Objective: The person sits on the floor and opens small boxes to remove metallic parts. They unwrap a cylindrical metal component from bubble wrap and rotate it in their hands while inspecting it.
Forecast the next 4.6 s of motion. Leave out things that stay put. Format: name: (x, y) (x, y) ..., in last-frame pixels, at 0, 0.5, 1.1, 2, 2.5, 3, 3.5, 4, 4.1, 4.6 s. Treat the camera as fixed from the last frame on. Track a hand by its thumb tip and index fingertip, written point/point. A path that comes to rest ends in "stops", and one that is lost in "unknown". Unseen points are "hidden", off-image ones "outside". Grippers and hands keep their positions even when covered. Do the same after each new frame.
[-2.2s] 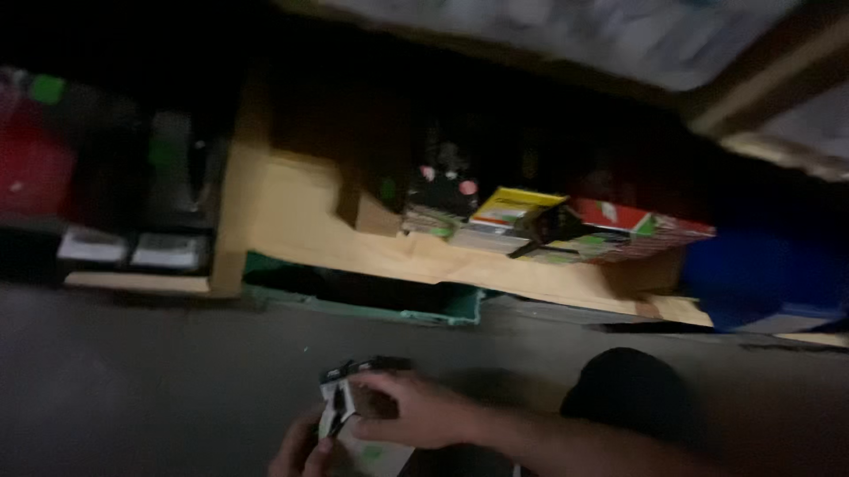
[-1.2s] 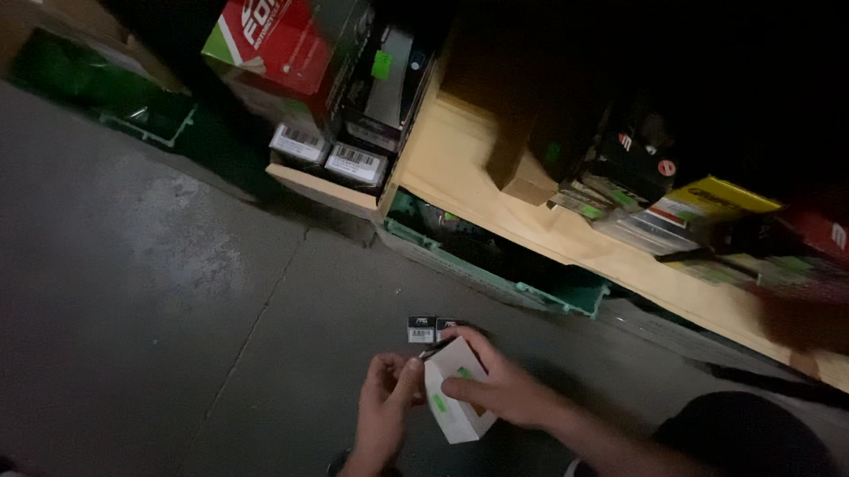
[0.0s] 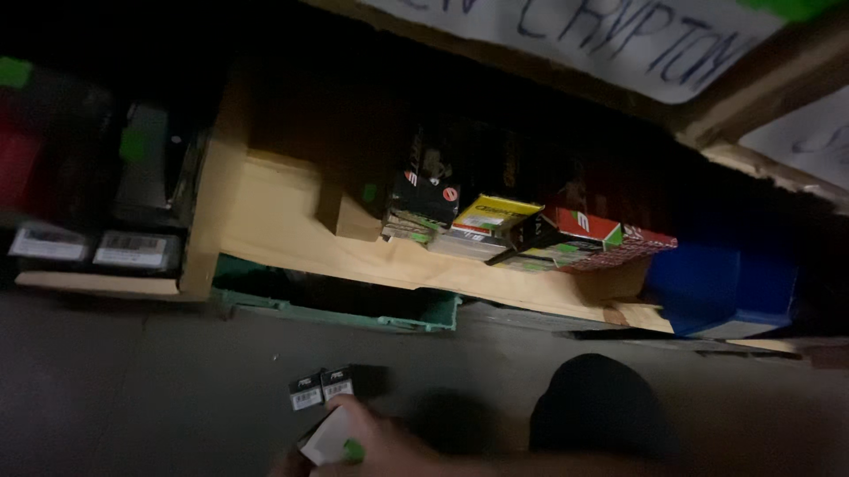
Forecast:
white cardboard box with brown-lined flap: (334, 444) (325, 442) (339, 453) (344, 461) (341, 469) outside (331, 446) (338, 447) (332, 445) (216, 429)
clear bubble wrap: hidden (336, 430) (315, 449) (315, 458) (307, 469) outside (283, 440) (257, 405) stops
left hand: (321, 439)/(313, 425) (299, 422)/(286, 425) (286, 438)/(309, 413) (310, 453)/(315, 417) (299, 459)/(314, 425) (302, 462)/(318, 432) (288, 453)/(270, 406) outside/(314, 417) outside/(318, 421) (241, 457)/(199, 431)
right hand: (314, 471)/(329, 411) (342, 410)/(339, 381) (340, 406)/(325, 400) (344, 412)/(329, 405) (339, 419)/(322, 407) (350, 407)/(320, 421) (343, 397)/(344, 405) (347, 401)/(343, 405) (338, 411)/(338, 411) outside

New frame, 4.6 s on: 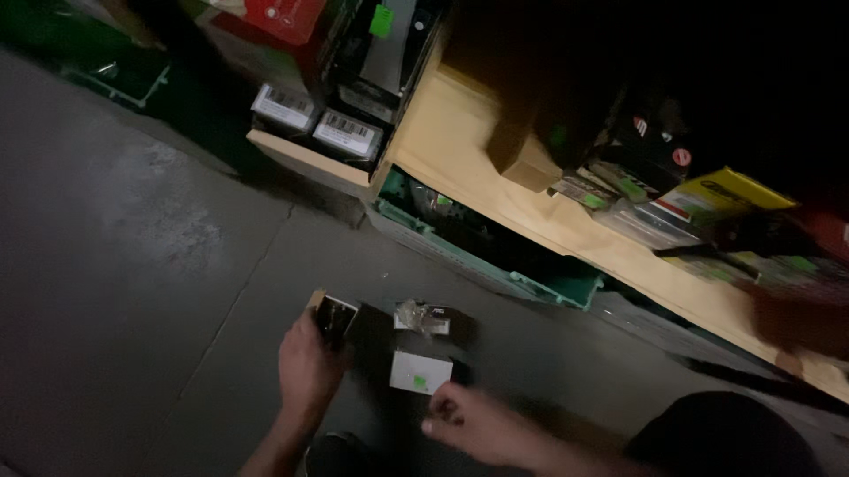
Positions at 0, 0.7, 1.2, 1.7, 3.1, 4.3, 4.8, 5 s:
white cardboard box with brown-lined flap: (333, 319) (326, 338) (326, 338) (326, 338) (326, 338) (326, 338) (328, 330) (326, 330)
clear bubble wrap: (417, 317) (407, 322) (416, 400) hidden hidden hidden (421, 421) (421, 421)
black and grey camshaft box: (405, 321) (405, 321) (405, 321) (406, 320) (429, 396) (420, 385) (388, 374) (367, 365)
metal camshaft: (334, 319) (334, 339) stops
left hand: (348, 351)/(320, 316) (404, 341)/(408, 304) (420, 412)/(420, 407) (408, 341)/(410, 309) (447, 407)/(445, 361) (338, 365)/(341, 360) (330, 365)/(332, 360) (332, 376)/(335, 353)
right hand: (429, 428)/(431, 422) (426, 445)/(429, 434) (432, 445)/(431, 431) (434, 444)/(437, 433) (479, 340)/(478, 342) (443, 400)/(453, 370) (421, 382)/(443, 353) (408, 374)/(432, 340)

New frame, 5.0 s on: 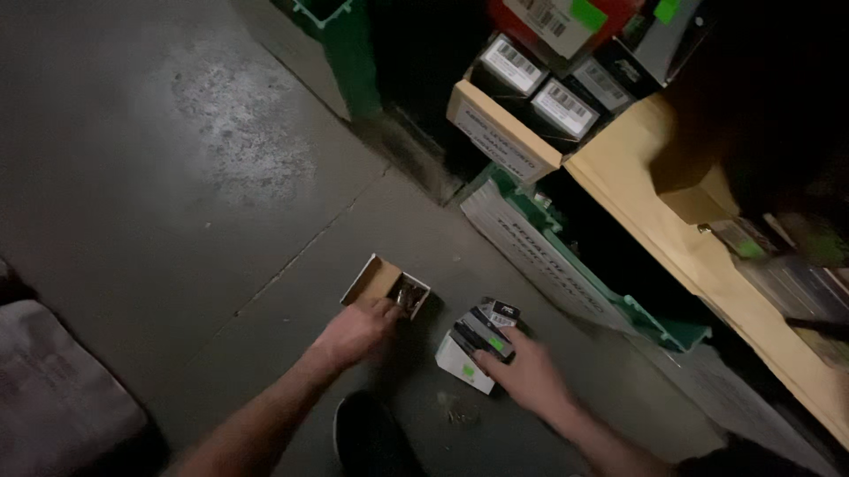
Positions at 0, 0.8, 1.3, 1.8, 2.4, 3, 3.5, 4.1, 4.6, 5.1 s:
white cardboard box with brown-lined flap: (398, 293) (394, 305) (392, 305) (431, 299) (438, 297) stops
black and grey camshaft box: (483, 339) (437, 347) (450, 338) (431, 371) (481, 334) (497, 355) (520, 349) (519, 348) (515, 344) (512, 343)
metal camshaft: (402, 298) (384, 313) (381, 316) (401, 328) (394, 322) (421, 349) (424, 338) (428, 331) stops
left hand: (390, 338)/(399, 318) (385, 323)/(385, 322) (385, 323)/(385, 322) (389, 332)/(396, 328) (368, 315)/(389, 321) (405, 325)/(424, 339) (423, 310)/(430, 329) (425, 316)/(436, 331) (433, 327)/(437, 320) (458, 348)/(435, 321)
right hand: (479, 359)/(502, 335) (438, 372)/(447, 346) (450, 356)/(468, 341) (440, 387)/(439, 352) (499, 345)/(486, 330) (519, 359)/(495, 349) (541, 355)/(523, 350) (544, 355)/(542, 346) (538, 351)/(536, 343) (534, 349)/(531, 341)

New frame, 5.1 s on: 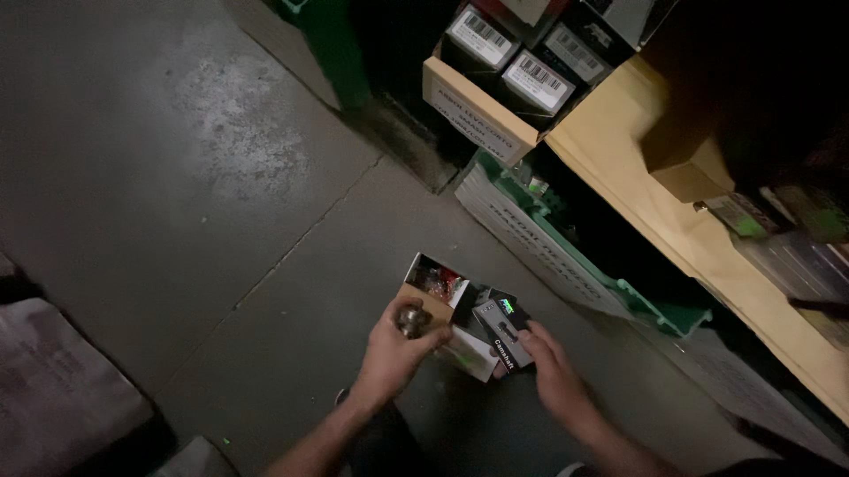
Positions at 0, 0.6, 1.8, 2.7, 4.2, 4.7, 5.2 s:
white cardboard box with brown-lined flap: (434, 285) (434, 285) (434, 285) (434, 285) (434, 285) (435, 295) (431, 305)
metal camshaft: (413, 321) (421, 334) (418, 336) (421, 330) (435, 292) (433, 288) (429, 295)
left hand: (446, 337)/(426, 310) (403, 318)/(435, 331) (459, 359)/(441, 343) (413, 321)/(441, 334) (433, 310)/(437, 300) (431, 304)/(429, 286) (428, 304)/(413, 286)
right hand: (527, 337)/(527, 328) (526, 339)/(529, 328) (522, 337)/(509, 332) (522, 337)/(503, 343) (526, 336)/(528, 328) (524, 337)/(527, 329) (515, 337)/(511, 333)

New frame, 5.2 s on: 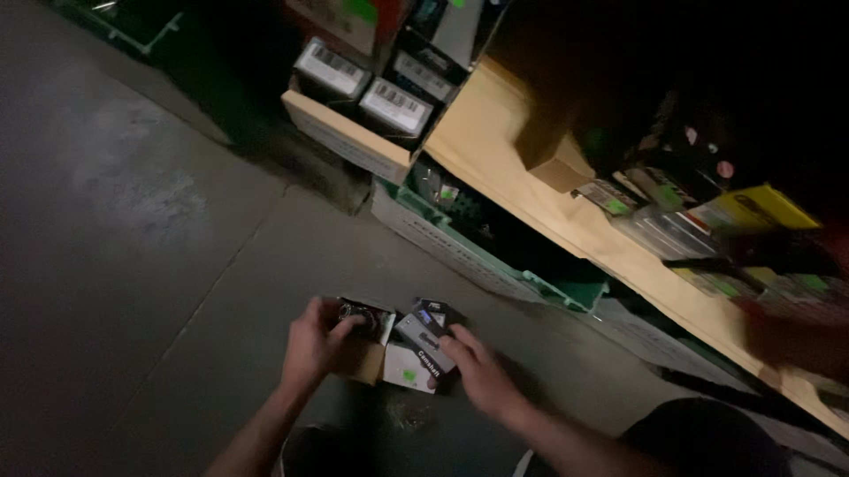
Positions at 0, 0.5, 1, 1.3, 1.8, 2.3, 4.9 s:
left hand: (357, 329)/(340, 314) (363, 334)/(344, 319) (362, 328)/(357, 308) (362, 328)/(357, 314) (364, 330)/(359, 315) (367, 335)/(367, 311) outside/(720, 161)
right hand: (446, 344)/(444, 340) (444, 344)/(437, 353) (447, 342)/(454, 335) (445, 345)/(448, 340) (445, 345)/(440, 348) (446, 345)/(442, 344) outside/(474, 432)

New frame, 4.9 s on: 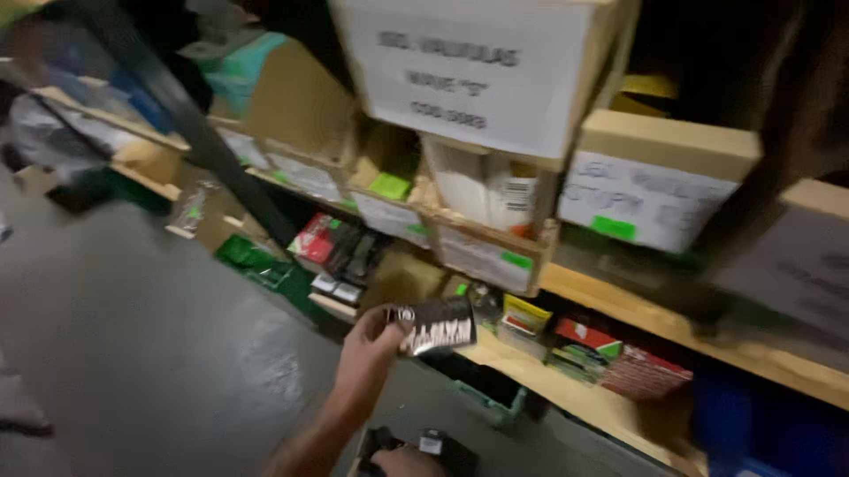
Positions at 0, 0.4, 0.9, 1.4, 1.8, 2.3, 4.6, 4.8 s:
black Forte parts box: (432, 326) (374, 399) (345, 388) (381, 390) (430, 415) (415, 411) hidden hidden
left hand: (406, 325)/(393, 312) (360, 392)/(336, 364) (329, 390)/(326, 362) (374, 420)/(330, 361) (426, 473)/(391, 383) (413, 456)/(375, 378) (462, 324)/(452, 291) (443, 316)/(434, 318)
right hand: outside outside outside (459, 387)/(430, 381) (476, 390)/(431, 410) (457, 379)/(406, 404) unknown

